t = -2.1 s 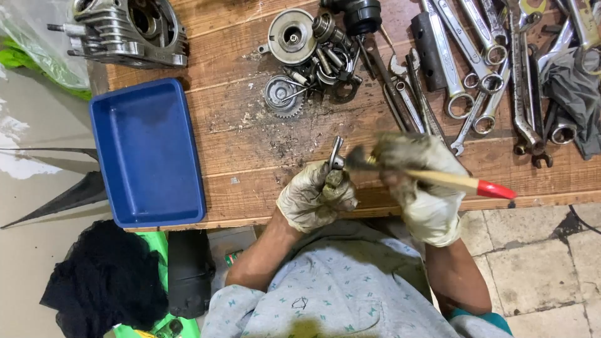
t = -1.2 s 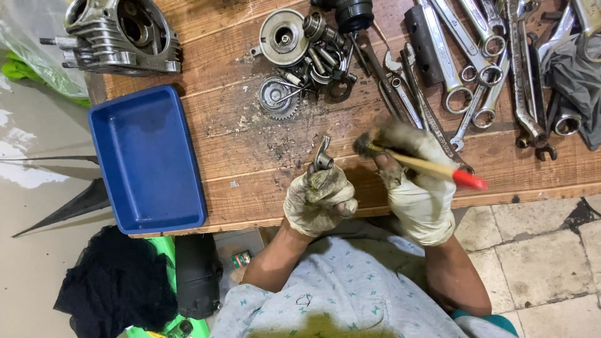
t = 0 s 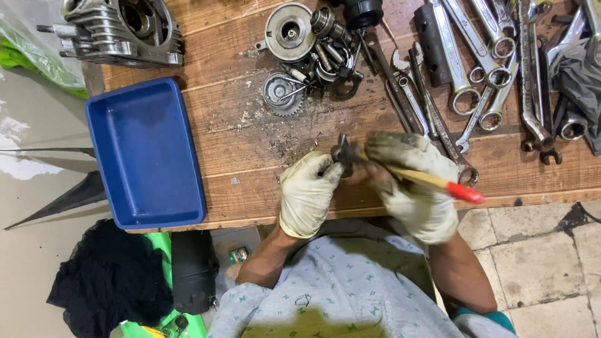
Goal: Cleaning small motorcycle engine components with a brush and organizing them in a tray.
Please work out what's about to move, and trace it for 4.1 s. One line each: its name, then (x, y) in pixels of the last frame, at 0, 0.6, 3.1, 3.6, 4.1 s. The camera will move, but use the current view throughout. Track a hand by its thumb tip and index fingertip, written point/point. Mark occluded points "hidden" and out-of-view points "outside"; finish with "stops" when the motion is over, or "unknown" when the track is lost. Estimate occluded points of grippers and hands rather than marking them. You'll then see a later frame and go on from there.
wooden brush with red tip: (413, 176) (428, 163) hidden hidden hidden
metal rocker arm: (341, 153) (346, 157) (146, 136) (163, 135) (142, 127)
left hand: (338, 163)/(335, 164) (351, 170)/(346, 171) (124, 153)/(135, 162) (123, 192)/(125, 195) (129, 199)/(122, 199)
right hand: (371, 176)/(373, 162) (385, 139)/(388, 131) unknown

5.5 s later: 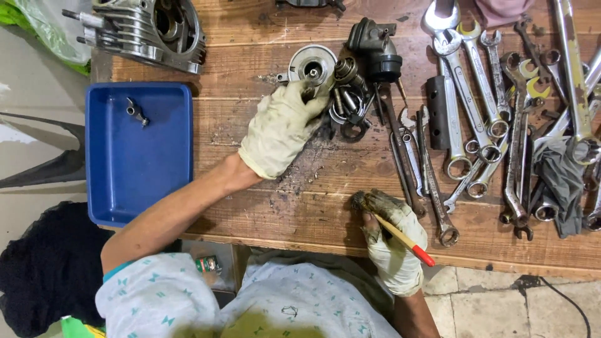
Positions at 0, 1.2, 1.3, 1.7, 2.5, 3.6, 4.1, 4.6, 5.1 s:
wooden brush with red tip: (393, 230) (395, 230) (394, 229) (392, 228) (391, 12) (549, 56) (433, 145) (471, 114) (505, 98)
metal rocker arm: hidden (318, 111) (327, 109) (316, 95) (280, 1) (257, 2) (296, 17) (287, 7) (308, 22)
left hand: (321, 108)/(313, 98) (328, 121)/(336, 116) (337, 123)/(344, 117) (323, 87)/(321, 65) outside outside outside outside (332, 31)/outside
right hand: (370, 212)/(376, 209) (372, 211)/(377, 206) (372, 211)/(378, 205) (367, 209)/(373, 204) outside (471, 32)/outside (401, 78)/(415, 56) (420, 104)/(423, 66) (464, 56)/outside

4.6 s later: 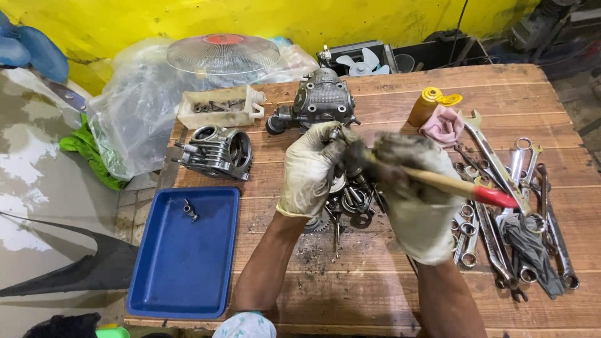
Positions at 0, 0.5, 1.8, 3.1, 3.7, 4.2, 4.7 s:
wooden brush with red tip: (432, 178) (442, 170) (436, 178) (439, 190) (453, 183) (453, 199) (436, 178)
metal rocker arm: (338, 141) (345, 147) (348, 154) (356, 151) (354, 156) (348, 158) (346, 159)
left hand: (348, 137)/(348, 131) (358, 150)/(355, 134) (350, 135)/(352, 137) (355, 139)/(352, 140) (354, 142)/(354, 130) (348, 136)/(353, 128) (349, 137)/(352, 130)
right hand: (409, 175)/(406, 162) (422, 156)/(425, 138) (390, 159)/(403, 152) (390, 167)/(402, 163) (393, 173)/(406, 169) (386, 173)/(400, 168) (413, 163)/(425, 146)

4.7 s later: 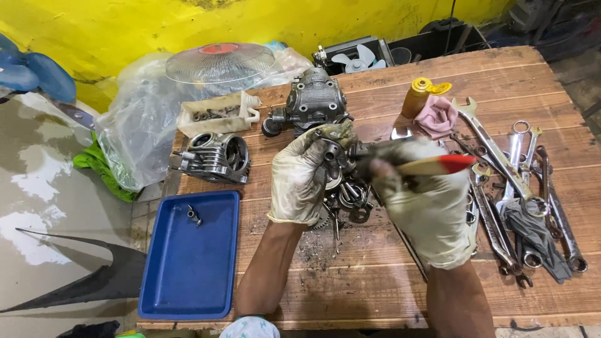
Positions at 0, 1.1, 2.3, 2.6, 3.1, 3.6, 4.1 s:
wooden brush with red tip: (413, 167) (410, 161) (444, 185) (437, 196) (450, 182) (419, 174) (433, 179)
metal rocker arm: (332, 156) (351, 156) (351, 156) (343, 149) (340, 147) (346, 147) (352, 153)
left hand: (332, 134)/(335, 127) (357, 171)/(357, 133) (349, 161)/(345, 135) (346, 155)/(345, 134) (346, 151)/(344, 139) (359, 152)/(353, 139) (356, 157)/(351, 146)
right hand: (389, 154)/(401, 137) (370, 146)/(377, 135) (393, 153)/(417, 152) (403, 160)/(418, 161) (377, 160)/(384, 156) (364, 167)/(368, 158) (379, 151)/(386, 144)

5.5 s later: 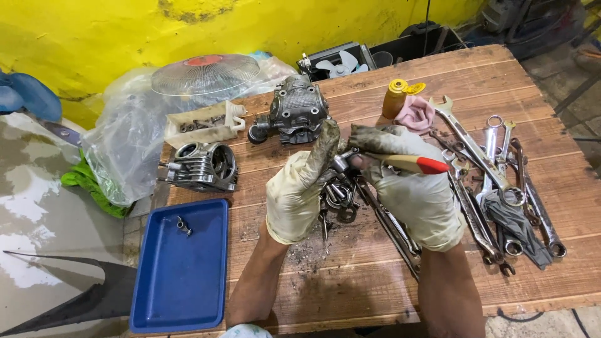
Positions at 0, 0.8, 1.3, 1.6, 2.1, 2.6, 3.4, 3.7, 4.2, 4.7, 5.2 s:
wooden brush with red tip: (396, 161) (386, 188) (399, 185) (394, 172) (388, 186) (419, 162) (403, 181) (402, 173) (368, 239) (373, 233) (373, 233)
metal rocker arm: (342, 161) (329, 169) (330, 161) (333, 158) (335, 162) (334, 162) (335, 167) (335, 196) (340, 248) (354, 244) (353, 253)
thin metal pick tool: hidden hidden hidden hidden hidden hidden hidden hidden (374, 179) (378, 193) (383, 210)
left hand: (323, 166)/(322, 149) (330, 163)/(330, 170) (326, 155)/(332, 154) (332, 162)/(338, 158) (336, 164)/(338, 161) (329, 161)/(337, 163) (332, 168)/(335, 165) (328, 200)/(335, 200) (342, 249)/(344, 247) (352, 246)/(356, 255) (344, 252)/(346, 258)
right hand: (364, 168)/(366, 146) (358, 142)/(360, 123) (367, 159)/(356, 160) (361, 152)/(369, 148) (362, 162)/(362, 158) (386, 127)/(386, 132) (367, 167)/(366, 153) (388, 193)/(394, 186) (373, 249)/(375, 230) (387, 195)/(394, 185) (399, 197)/(417, 185)

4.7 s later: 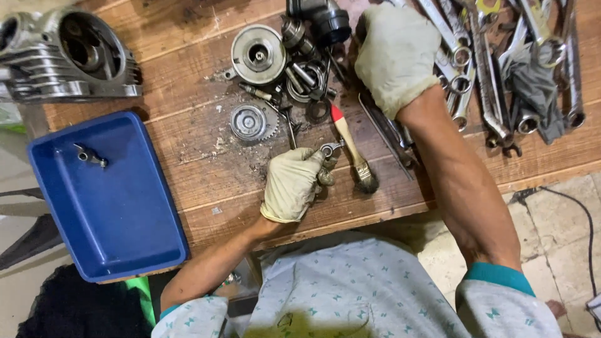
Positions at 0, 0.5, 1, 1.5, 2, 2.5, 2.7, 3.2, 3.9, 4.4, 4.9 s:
metal rocker arm: (330, 149) (329, 156) (332, 157) (332, 157) (331, 159) (333, 162) stops
thin metal pick tool: (364, 77) (374, 108) (385, 145) (356, 158) (354, 163) (347, 162) (352, 159) (348, 164) stops
left hand: (328, 152)/(333, 162) (317, 156)/(320, 162) (324, 159)/(324, 170) (324, 158)/(319, 175) (325, 162)/(320, 175) (325, 169)/(323, 174) (326, 169)/(323, 175) (325, 171)/(322, 178) (323, 176)/(321, 182) stops
right hand: (374, 72)/(383, 54) (387, 72)/(414, 50) (372, 152)/(377, 134) (359, 164)/(360, 153) (366, 181)/(362, 162) (359, 175)/(353, 165) (365, 175)/(357, 162) (362, 185)/(353, 169) stops

